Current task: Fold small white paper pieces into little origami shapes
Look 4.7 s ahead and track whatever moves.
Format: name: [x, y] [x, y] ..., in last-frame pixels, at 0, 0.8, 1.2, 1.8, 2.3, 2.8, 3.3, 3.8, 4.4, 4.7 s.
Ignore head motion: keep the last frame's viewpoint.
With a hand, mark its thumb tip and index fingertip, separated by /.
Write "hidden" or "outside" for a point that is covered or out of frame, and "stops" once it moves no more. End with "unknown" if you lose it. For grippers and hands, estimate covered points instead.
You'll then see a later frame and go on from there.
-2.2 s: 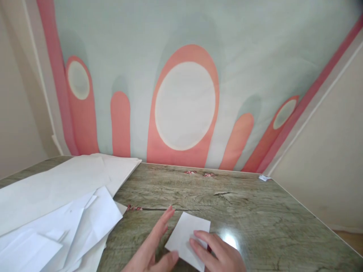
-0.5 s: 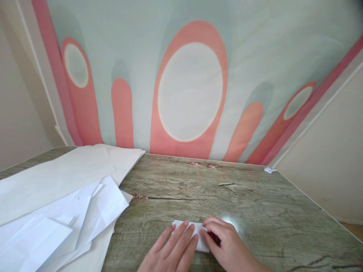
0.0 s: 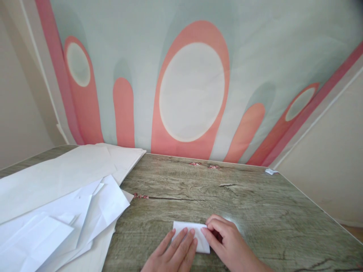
left hand: [187, 260]/[196, 242] [191, 271]/[197, 240] outside/[197, 241] outside/[195, 238] outside/[194, 237] [180, 267]/[196, 239] [181, 270]/[195, 238] [180, 270]/[193, 238] [180, 247]/[187, 234] [177, 251]/[187, 233]
right hand: [205, 229]/[210, 241] [204, 229]/[198, 230] [202, 238]/[199, 231] [202, 255]/[200, 227] [203, 253]/[202, 230] [204, 253]/[203, 232] [205, 252]/[202, 229] [202, 248]/[191, 237] [199, 248]/[192, 238] [192, 259]/[186, 246]

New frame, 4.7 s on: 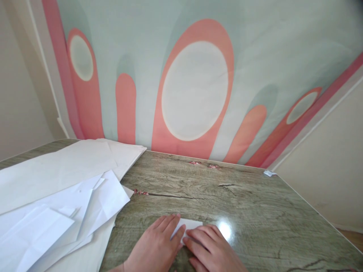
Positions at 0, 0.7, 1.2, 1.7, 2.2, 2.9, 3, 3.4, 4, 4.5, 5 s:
small white paper sheet: [187, 232] [188, 227] stops
left hand: [175, 247]/[186, 230] [181, 252]/[189, 225] [188, 267]/[187, 239] [190, 270]/[186, 239] [189, 266]/[186, 238] [188, 264]/[185, 239] [184, 260]/[182, 237] [170, 250]/[176, 238] [175, 254]/[179, 238] [175, 234]/[179, 232] [175, 237]/[182, 212]
right hand: [190, 255]/[184, 242] [200, 245]/[186, 236] [192, 247]/[186, 235] [200, 247]/[193, 235] [209, 240]/[202, 230] [200, 244]/[192, 238] [199, 244]/[192, 238] [199, 242]/[192, 237] [207, 239]/[201, 236] [210, 236]/[199, 239] [203, 239]/[200, 215]

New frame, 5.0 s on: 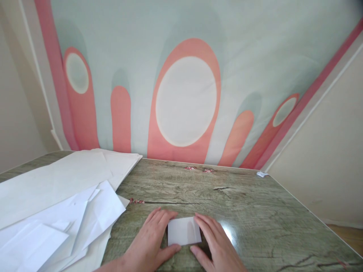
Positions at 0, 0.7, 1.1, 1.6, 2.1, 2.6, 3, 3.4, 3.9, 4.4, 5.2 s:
small white paper sheet: [184, 231] [187, 234] [187, 241] [189, 243] [188, 237] stops
left hand: [172, 245]/[178, 218] [169, 249]/[182, 223] [165, 236]/[181, 237] [164, 252]/[180, 257] [175, 252]/[187, 252] [176, 234]/[178, 235] [174, 231]/[179, 222] [180, 264]/[195, 248] outside/[195, 247] stops
right hand: [199, 244]/[195, 220] [200, 243]/[190, 239] [206, 245]/[198, 251] [205, 235]/[196, 238] [200, 250]/[188, 248] [198, 235]/[200, 245] [198, 233]/[200, 242] [198, 233]/[199, 240] [201, 235]/[203, 241] [202, 235]/[202, 240] [202, 233]/[203, 238]

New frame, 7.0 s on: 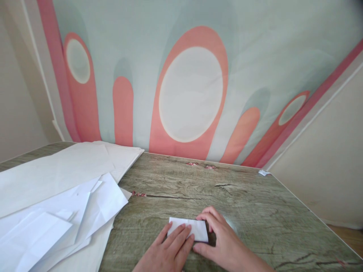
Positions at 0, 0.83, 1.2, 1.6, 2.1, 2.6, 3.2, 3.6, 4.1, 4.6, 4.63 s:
left hand: [179, 266]/[194, 239] [178, 264]/[193, 239] [178, 267]/[193, 239] [178, 266]/[194, 237] [182, 271]/[195, 231] outside/[191, 234] [176, 263]/[175, 234] [178, 258]/[178, 237] [186, 268]/[183, 247] [184, 268]/[185, 245] [183, 266]/[185, 245]
right hand: [200, 246]/[197, 225] [202, 242]/[200, 227] [202, 243]/[199, 229] [199, 239]/[191, 233] [197, 234]/[191, 231] [198, 236]/[192, 233] [196, 235]/[192, 233] [195, 239]/[187, 231] [196, 241]/[193, 234] [207, 235]/[204, 233] [206, 234]/[203, 234]

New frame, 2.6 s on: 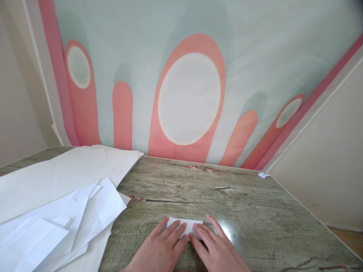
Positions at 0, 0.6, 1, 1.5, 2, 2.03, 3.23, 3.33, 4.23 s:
small white paper sheet: [185, 229] [185, 230] [185, 229] [186, 229] [186, 229] [186, 229] [185, 229] [184, 229] [185, 241]
left hand: outside/[191, 239] [176, 270]/[175, 239] [178, 265]/[177, 243] outside/[184, 254] outside/[185, 251] outside/[185, 251] unknown
right hand: [198, 241]/[192, 238] [196, 241]/[192, 238] [196, 245]/[187, 236] [196, 246]/[193, 240] [207, 241]/[204, 239] [207, 240]/[204, 239] [196, 245]/[189, 239] [196, 245]/[189, 241] [197, 244]/[192, 245]

